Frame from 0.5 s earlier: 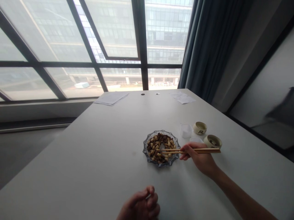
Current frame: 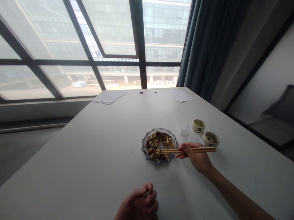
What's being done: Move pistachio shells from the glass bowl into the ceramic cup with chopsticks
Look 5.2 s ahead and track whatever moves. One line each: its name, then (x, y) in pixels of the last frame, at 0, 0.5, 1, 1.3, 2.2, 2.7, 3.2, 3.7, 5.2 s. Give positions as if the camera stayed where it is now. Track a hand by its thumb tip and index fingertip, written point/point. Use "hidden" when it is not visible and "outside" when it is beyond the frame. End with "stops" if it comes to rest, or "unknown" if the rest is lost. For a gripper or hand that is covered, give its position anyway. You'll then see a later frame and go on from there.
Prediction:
wooden chopsticks: (188, 150) (191, 147) (236, 144) (259, 156) (259, 157) (190, 154) (190, 152) (189, 150) (258, 159)
pistachio shell: hidden (160, 146) (187, 129) (215, 137) hidden hidden hidden hidden hidden
pistachio shell: hidden hidden hidden hidden hidden hidden hidden (161, 147) (213, 140)
right hand: (181, 144)/(178, 150) (188, 139)/(184, 146) (231, 132)/(223, 136) (254, 144)/(248, 148) (260, 148)/(251, 151) (179, 148)/(179, 157) (180, 147)/(179, 155) (181, 145)/(177, 150) (259, 149)/(250, 153)

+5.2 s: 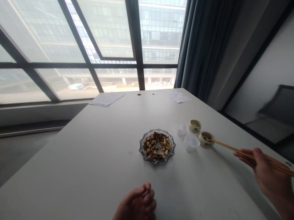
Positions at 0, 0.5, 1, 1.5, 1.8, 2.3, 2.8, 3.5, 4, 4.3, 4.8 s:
wooden chopsticks: (252, 157) (250, 159) (205, 157) (187, 154) (189, 154) (187, 151) (198, 144) (254, 157) (249, 154) (195, 152) (185, 154)
pistachio shell: hidden hidden hidden hidden hidden (159, 148) (164, 140) (211, 138) hidden hidden hidden
right hand: (252, 148)/(244, 151) (249, 149)/(241, 151) (197, 150)/(192, 153) (179, 148)/(175, 153) (179, 148)/(175, 153) (180, 145)/(176, 149) (195, 134)/(190, 140) (254, 146)/(245, 151) (243, 144)/(234, 146) (187, 145)/(183, 149) (174, 148)/(172, 152)

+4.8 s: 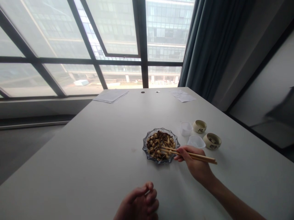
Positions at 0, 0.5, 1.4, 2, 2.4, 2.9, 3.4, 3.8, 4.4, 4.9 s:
wooden chopsticks: (189, 155) (190, 154) (260, 156) (258, 164) (258, 165) (259, 166) (259, 171) (259, 173) (248, 167) (190, 155)
pistachio shell: hidden (161, 147) (215, 133) (213, 141) (212, 140) hidden hidden hidden hidden hidden
right hand: (178, 148)/(176, 152) (182, 147)/(178, 150) (265, 149)/(256, 152) (259, 155)/(250, 157) (259, 155)/(251, 157) (255, 155)/(246, 156) (239, 158)/(237, 156) (241, 163)/(238, 162) (230, 154)/(219, 151) (178, 149)/(174, 155)

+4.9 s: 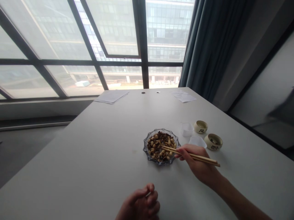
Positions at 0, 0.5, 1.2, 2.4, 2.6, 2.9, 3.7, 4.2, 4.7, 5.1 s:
wooden chopsticks: (191, 156) (190, 156) (185, 158) (263, 167) (263, 168) (262, 165) (186, 155) (189, 154) (258, 149) (264, 167)
pistachio shell: hidden hidden hidden hidden hidden hidden hidden (160, 148) (208, 126) (216, 142)
right hand: (179, 150)/(175, 156) (178, 151)/(175, 157) (176, 153)/(172, 158) (253, 152)/(246, 155) (262, 157)/(255, 159) (260, 155)/(250, 156) (176, 149)/(173, 156) (183, 144)/(179, 150) (261, 140)/(249, 143) (263, 158)/(254, 160)

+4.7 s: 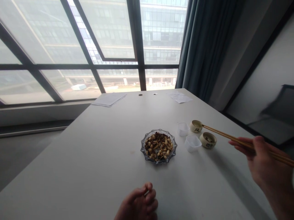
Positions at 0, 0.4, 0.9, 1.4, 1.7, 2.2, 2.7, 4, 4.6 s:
wooden chopsticks: (248, 145) (255, 162) (257, 163) (252, 159) (203, 155) (191, 155) (186, 155) (254, 155) (246, 158)
pistachio shell: (203, 125) (211, 141) (214, 141) hidden hidden hidden hidden hidden hidden
pistachio shell: hidden hidden hidden hidden hidden hidden (158, 154) (211, 135) hidden
right hand: (250, 136)/(240, 139) (254, 153)/(246, 156) (261, 156)/(253, 159) (251, 151)/(242, 152) (195, 148)/(189, 152) (179, 150)/(178, 159) (176, 151)/(174, 159) (261, 146)/(251, 151) (240, 148)/(231, 149)

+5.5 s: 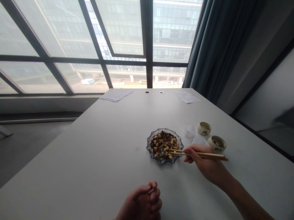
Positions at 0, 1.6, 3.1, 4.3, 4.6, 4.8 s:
wooden chopsticks: (198, 155) (268, 165) (195, 155) (256, 157) (270, 167) (268, 170)
pistachio shell: hidden hidden hidden (203, 136) (221, 139) (219, 143)
right hand: (185, 149)/(184, 158) (280, 160)/(268, 163) (185, 149)/(183, 158) (256, 146)/(244, 149) (272, 156)/(261, 159) (266, 157)/(255, 159)

